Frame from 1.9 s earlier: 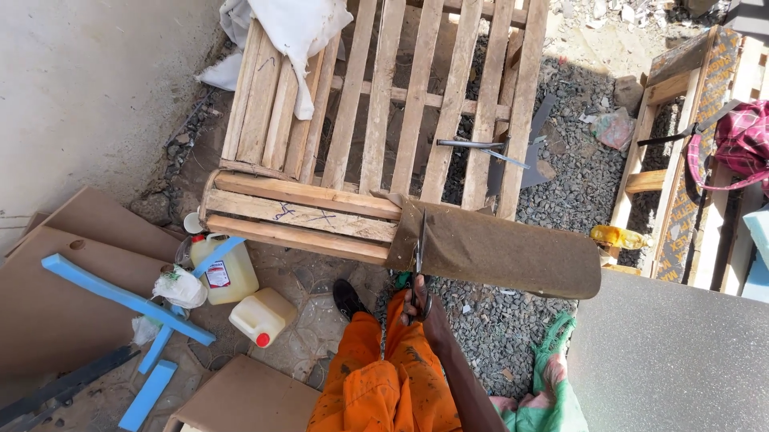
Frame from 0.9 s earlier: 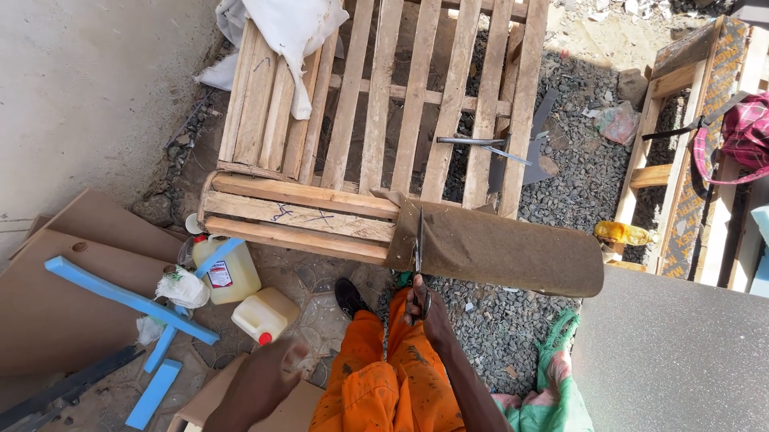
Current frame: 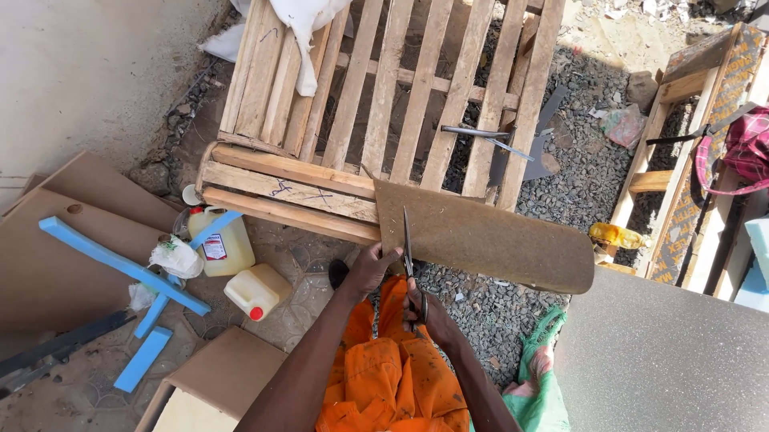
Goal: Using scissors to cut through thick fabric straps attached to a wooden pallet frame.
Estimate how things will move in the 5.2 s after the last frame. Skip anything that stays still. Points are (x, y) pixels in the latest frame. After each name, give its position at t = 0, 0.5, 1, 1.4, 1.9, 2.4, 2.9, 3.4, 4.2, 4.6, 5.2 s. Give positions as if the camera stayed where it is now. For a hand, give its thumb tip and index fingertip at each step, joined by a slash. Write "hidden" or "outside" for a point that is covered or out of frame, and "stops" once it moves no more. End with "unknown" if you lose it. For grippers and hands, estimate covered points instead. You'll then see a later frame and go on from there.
large black scissors: (410, 271) (410, 253) (409, 216) (408, 197) (388, 219) (372, 206) (364, 183) (363, 174) (360, 160) (346, 131) (350, 101)
brown fabric sheet: (483, 239) (481, 236) (490, 234) (491, 226) (477, 225) (470, 225) (466, 219) (476, 225) (478, 215) (479, 213) (472, 200)
brown fabric strip: hidden hidden hidden hidden hidden hidden hidden hidden (344, 202) (337, 187) (318, 155)
left hand: (401, 247)/(403, 243) (396, 246)/(400, 257) (398, 235)/(398, 251) (394, 250)/(385, 266) (378, 201)/(366, 198) (366, 197)/(356, 213) (350, 200)/(340, 215) (342, 213)/(329, 223) (357, 146)/(350, 153) (338, 140)/(337, 151) (323, 125)/(323, 136)
right hand: (414, 283)/(401, 309) (412, 256)/(411, 288) (414, 212)/(407, 252) (411, 197)/(400, 239) (382, 223)/(384, 256) (373, 208)/(373, 245) (365, 173)/(354, 221) (364, 171)/(359, 206) (365, 157)/(357, 203) (350, 117)/(348, 172) (353, 95)/(348, 149)

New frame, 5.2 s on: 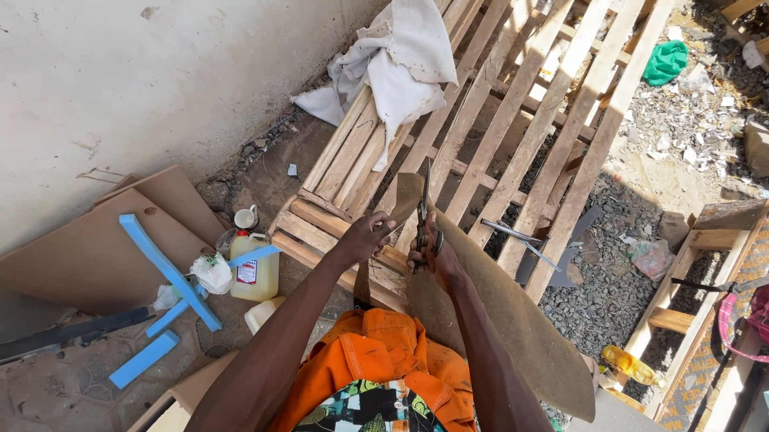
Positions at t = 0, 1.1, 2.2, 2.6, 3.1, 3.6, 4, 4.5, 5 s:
large black scissors: (424, 212) (495, 249) (606, 391) (634, 391) (606, 402) (582, 425) (722, 427) outside (738, 415)
brown fabric sheet: (507, 322) (509, 337) (492, 357) (511, 370) (514, 405) (514, 388) (541, 402) (498, 394) (566, 386)
brown fabric strip: (377, 235) (378, 174) (342, 258) stops
left hand: (395, 222)/(391, 230) (403, 168)/(388, 154) (442, 364)/(426, 362) (458, 364)/(461, 361) (448, 354)/(461, 348) (448, 367)/(454, 367) (464, 335)/(473, 319) (424, 401)/(415, 386) (479, 388)/(471, 366)
right hand: (430, 212)/(410, 247) (496, 266)/(467, 283) (592, 413)/(599, 416) (598, 401)/(605, 404) (571, 426)/(588, 419) (553, 429)/(558, 425) outside/(673, 431) outside (670, 414)/(694, 422)

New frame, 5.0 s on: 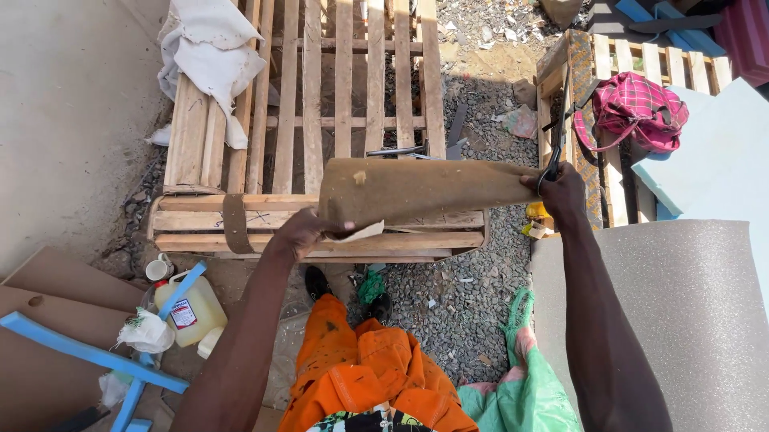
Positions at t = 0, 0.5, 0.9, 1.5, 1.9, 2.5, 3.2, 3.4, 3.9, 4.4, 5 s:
large black scissors: (556, 150) (537, 240) (426, 402) (393, 385) (390, 378) (389, 360) (398, 312) (403, 305) (403, 292) (395, 288) (387, 265)
brown fabric sheet: (423, 192) (431, 267) (410, 256) (409, 271) (411, 269) (420, 254) (423, 252) (425, 254) (424, 244) (415, 217) (413, 213)
left hand: (357, 229)/(349, 221) (395, 338)/(376, 331) (385, 346)/(387, 338) (380, 353)/(377, 357) (380, 361)/(379, 352) (383, 345)/(378, 335) (394, 361)/(397, 356) (400, 372)/(398, 373) (388, 358)/(364, 338) (383, 265)/(374, 246) (381, 277)/(385, 268)
right hand: (521, 181)/(541, 178) (516, 267)/(534, 275) (437, 413)/outside (393, 401)/(409, 431) (393, 387)/(397, 422) (392, 358)/(387, 393) (394, 316)/(392, 349) (396, 307)/(406, 334) (397, 297)/(409, 321) (398, 295)/(401, 323) (392, 275)/(392, 304)

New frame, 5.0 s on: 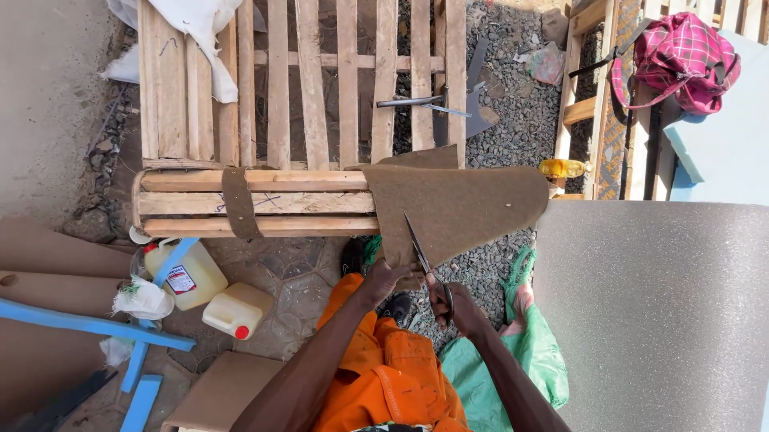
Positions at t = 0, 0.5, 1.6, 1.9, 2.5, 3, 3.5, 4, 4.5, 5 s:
large black scissors: (425, 265) (421, 243) (380, 194) (379, 183) (384, 195) (373, 184) (356, 157) (346, 130) (340, 110) (331, 84)
brown fabric sheet: (457, 206) (459, 205) (450, 211) (455, 212) (444, 189) (447, 193) (443, 184) (435, 168) (441, 173) (430, 170)
left hand: (413, 271)/(414, 257) (409, 287)/(413, 259) (407, 322)/(390, 317) (409, 324)/(399, 316) (370, 176)/(363, 182) (369, 194)/(369, 189) (363, 195)/(370, 197) (354, 198)/(363, 199) (364, 214)/(369, 209) (363, 220)/(366, 219)
right hand: (433, 279)/(431, 307) (423, 249)/(425, 278) (382, 196)/(394, 227) (376, 189)/(397, 212) (391, 206)/(396, 234) (377, 190)/(382, 226) (364, 165)/(374, 194) (354, 135)/(359, 171) (345, 111)/(350, 150) (329, 83)/(343, 125)

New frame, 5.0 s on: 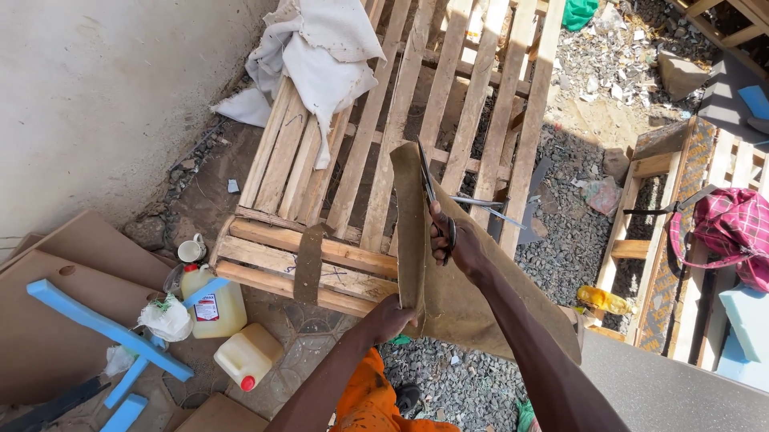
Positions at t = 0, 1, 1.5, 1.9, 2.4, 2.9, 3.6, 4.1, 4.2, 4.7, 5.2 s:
large black scissors: (433, 200) (510, 199) (517, 360) (528, 389) outside outside (739, 429) outside outside outside outside
brown fabric sheet: (490, 288) (475, 298) (475, 298) (469, 300) (476, 346) (484, 379) (556, 368) (511, 387) (519, 387) (524, 402) (519, 397)
brown fabric strip: (411, 238) (398, 262) (359, 266) (368, 282) stops
left hand: (416, 321)/(417, 318) (418, 234)/(415, 231) (376, 262)/(374, 268) (411, 327)/(400, 314) outside outside (509, 399)/(493, 367) outside outside outside outside
right hand: (433, 202)/(429, 234) (518, 206)/(499, 238) (513, 367)/(500, 391) (524, 403)/(509, 426) outside outside (673, 415)/(676, 421) outside outside outside outside

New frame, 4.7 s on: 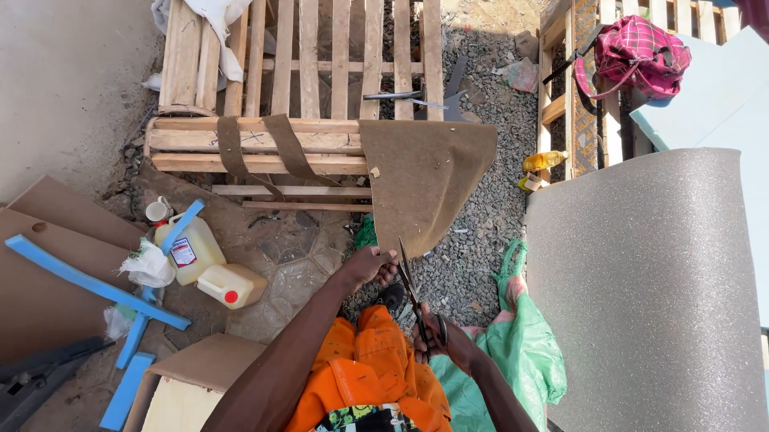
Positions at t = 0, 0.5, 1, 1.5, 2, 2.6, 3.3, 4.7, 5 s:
large black scissors: (412, 296) (403, 287) (405, 270) (410, 243) (403, 220) (405, 198) (401, 190) (390, 166) (388, 159)
brown fabric sheet: (423, 178) (421, 178) (426, 177) (426, 167) (423, 162) (429, 159) (421, 138) (423, 150) (419, 146)
left hand: (396, 254)/(395, 268) (399, 262)/(397, 265) (397, 264)/(396, 269) (406, 268)/(399, 280) (403, 276)/(396, 288) (404, 284)/(399, 290) (381, 189)/(369, 173) (389, 209)/(390, 211) (389, 208)/(388, 213)
right hand: (427, 309)/(414, 342) (406, 295)/(408, 327) (410, 284)/(407, 309) (415, 241)/(408, 280) (409, 217)/(407, 255) (408, 200)/(415, 229) (401, 198)/(406, 227) (394, 168)/(397, 203) (389, 166)/(398, 193)

